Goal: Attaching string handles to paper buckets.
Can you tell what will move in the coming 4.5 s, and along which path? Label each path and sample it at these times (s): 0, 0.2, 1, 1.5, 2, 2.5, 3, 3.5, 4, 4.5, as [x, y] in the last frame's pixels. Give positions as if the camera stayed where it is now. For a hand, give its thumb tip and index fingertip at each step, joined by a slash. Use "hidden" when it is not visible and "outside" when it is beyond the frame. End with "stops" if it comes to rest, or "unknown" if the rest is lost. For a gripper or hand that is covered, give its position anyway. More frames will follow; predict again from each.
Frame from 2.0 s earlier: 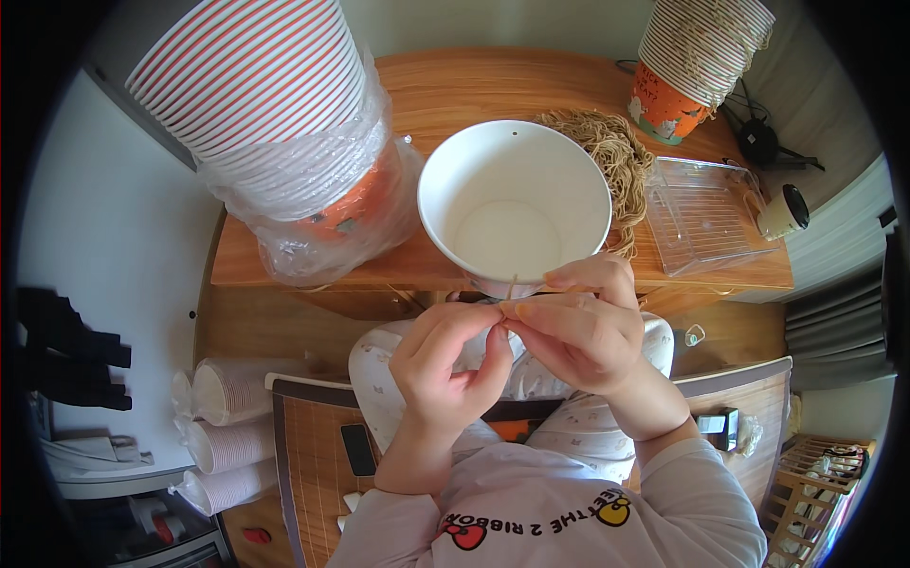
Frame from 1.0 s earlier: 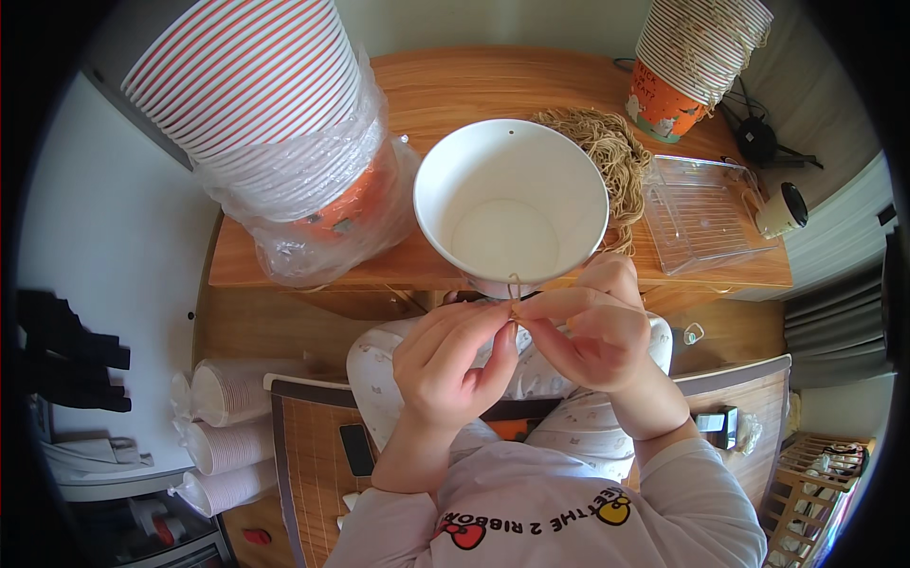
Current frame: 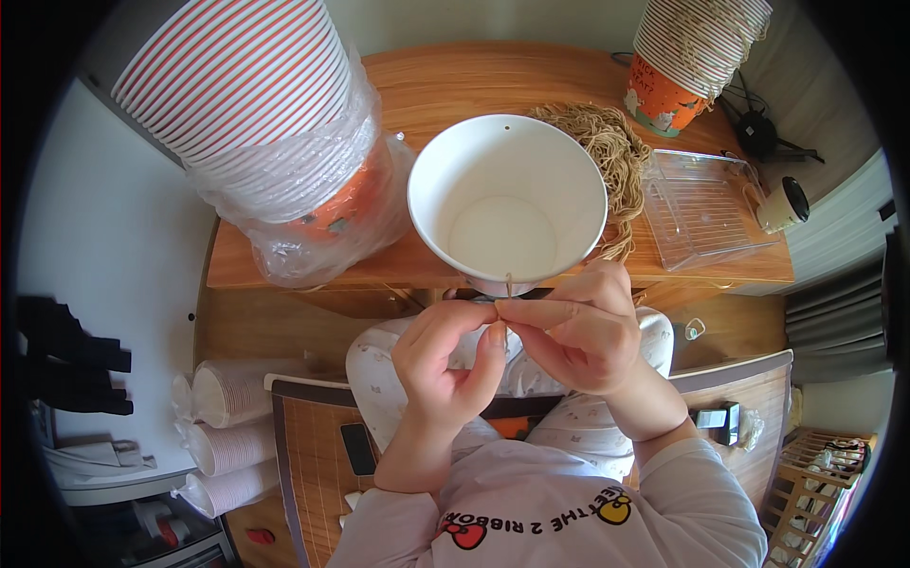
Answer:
piece of tan twine: [509, 293] [508, 292] [508, 292] [510, 291] [517, 301] [519, 306] [514, 301] [512, 308] [513, 309] [505, 327]
left hand: [494, 324]/[491, 317] [490, 325]/[487, 319] [497, 323]/[495, 319] [505, 321]/[501, 318] [505, 317]/[502, 313] [506, 316]/[508, 305] [505, 304]/[508, 298] [505, 301]/[507, 291] [518, 315]/[519, 302] [483, 303]/[434, 285]
right hand: [512, 321]/[556, 324] [510, 321]/[553, 325] [518, 315]/[533, 296] [520, 317]/[535, 299] [531, 319]/[543, 304] [532, 313]/[568, 293] [519, 314]/[547, 294] [519, 328]/[549, 304] [509, 357]/[510, 353] [502, 384]/[507, 375]

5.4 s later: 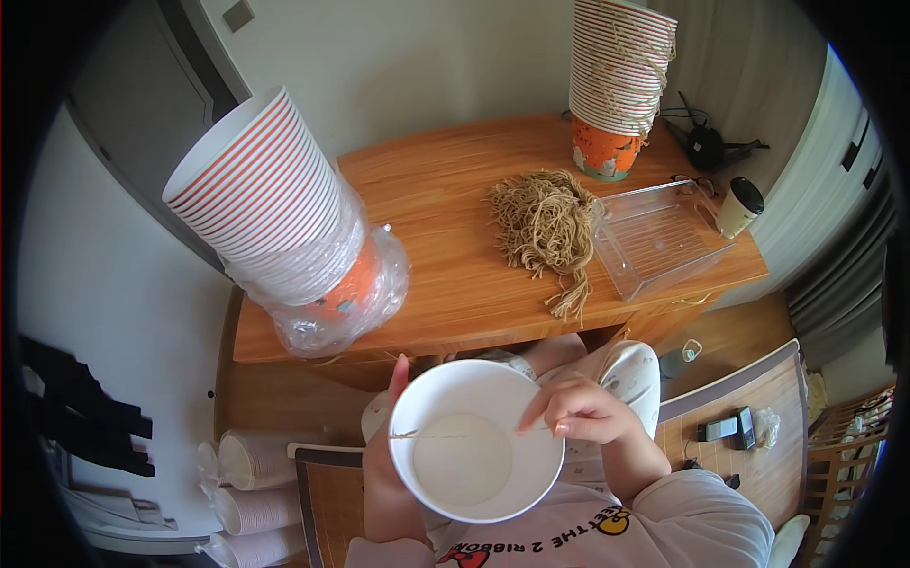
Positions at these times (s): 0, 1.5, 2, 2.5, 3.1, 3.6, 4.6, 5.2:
white-lined orange paper bucket: [475, 440] [478, 277] [478, 277] [478, 277] [478, 277] [479, 277] [475, 277] [474, 286]
piece of tan twine: [458, 435] [538, 287] [547, 293] [552, 298] [552, 292] [556, 292] [533, 268] [552, 290]
left hand: [393, 366]/[463, 358] [485, 391]/[496, 412] [506, 392]/[501, 384] [490, 394]/[486, 388] [485, 391]/[482, 390] [462, 352]/[458, 353] [473, 354]/[461, 351] [436, 365]/[478, 366]
right hand: [557, 431]/[555, 434] [559, 358]/[576, 332] [506, 392]/[544, 387] [506, 392]/[525, 378] [489, 392]/[511, 370] [549, 396]/[536, 375] [457, 364]/[462, 330] [492, 420]/[472, 406]

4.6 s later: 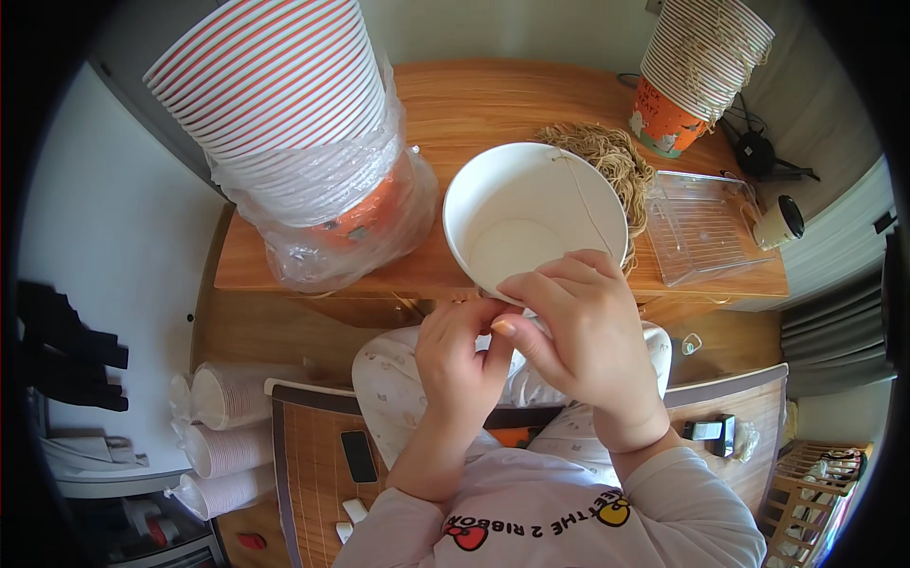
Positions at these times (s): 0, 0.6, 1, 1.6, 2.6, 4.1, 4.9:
piece of tan twine: [597, 229] [618, 259] [617, 266] [607, 274] [609, 273] [596, 270] [601, 257]
left hand: [512, 314]/[500, 310] [473, 324]/[517, 331] [505, 338]/[511, 329] [515, 338]/[502, 333] [524, 330]/[502, 328] [528, 325]/[507, 321] [537, 356]/[533, 320]
right hand: [504, 328]/[513, 287] [530, 398]/[509, 379] [537, 390]/[556, 367] [553, 365]/[558, 355] [559, 335]/[582, 324] [543, 339]/[570, 329] [548, 343]/[575, 338]

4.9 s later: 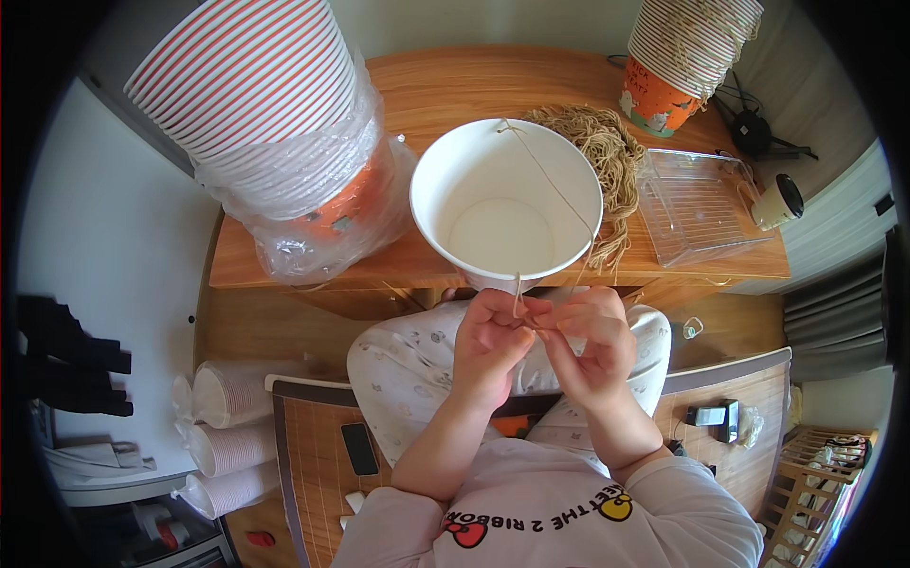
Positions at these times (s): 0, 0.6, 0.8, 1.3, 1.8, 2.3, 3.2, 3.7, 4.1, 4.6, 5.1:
piece of tan twine: [590, 237] [588, 240] [586, 241] [554, 244] [536, 238] stops
left hand: [526, 341]/[520, 304] [537, 332]/[543, 302] [532, 333]/[535, 310] [519, 333]/[513, 323] [505, 323]/[497, 316] [512, 327]/[505, 319] [516, 329]/[508, 314] [506, 325]/[505, 313] [515, 329]/[509, 320] [512, 328]/[504, 320] [516, 321]/[509, 310]
right hand: [537, 327]/[562, 321] [547, 327]/[569, 314] [549, 328]/[570, 312] [534, 331]/[550, 321] [530, 314]/[550, 320] [522, 323]/[548, 329] [530, 319]/[573, 338] [533, 313]/[575, 327] [534, 311]/[564, 318] [529, 318]/[521, 305] [543, 313]/[582, 285]

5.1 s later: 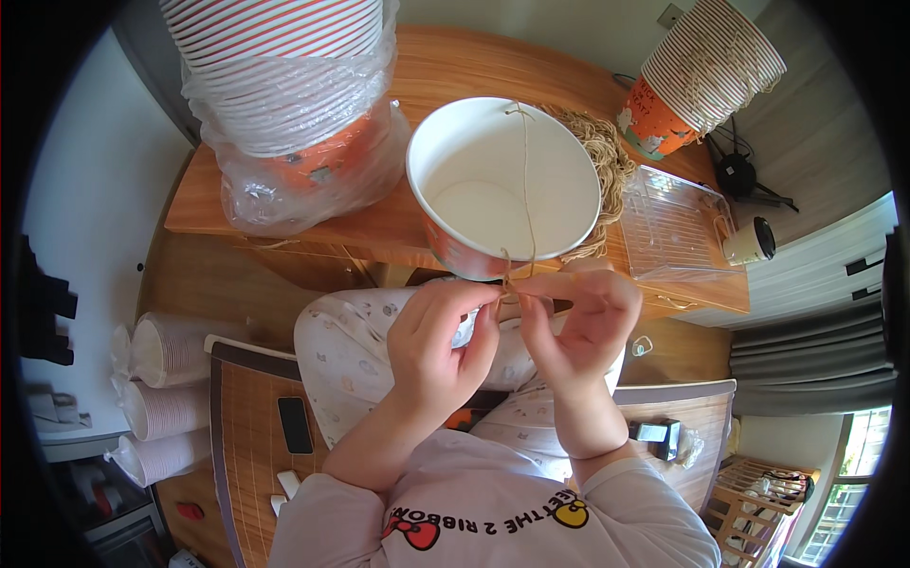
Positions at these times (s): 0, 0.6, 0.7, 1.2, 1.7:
left hand: [490, 306]/[487, 292] [487, 290]/[497, 286] [494, 294]/[499, 287] [484, 286]/[487, 282] [490, 308]/[500, 303]
right hand: [522, 301]/[572, 276] [510, 313]/[549, 280] [508, 314]/[548, 281] [513, 318]/[553, 287] [519, 327]/[555, 280]

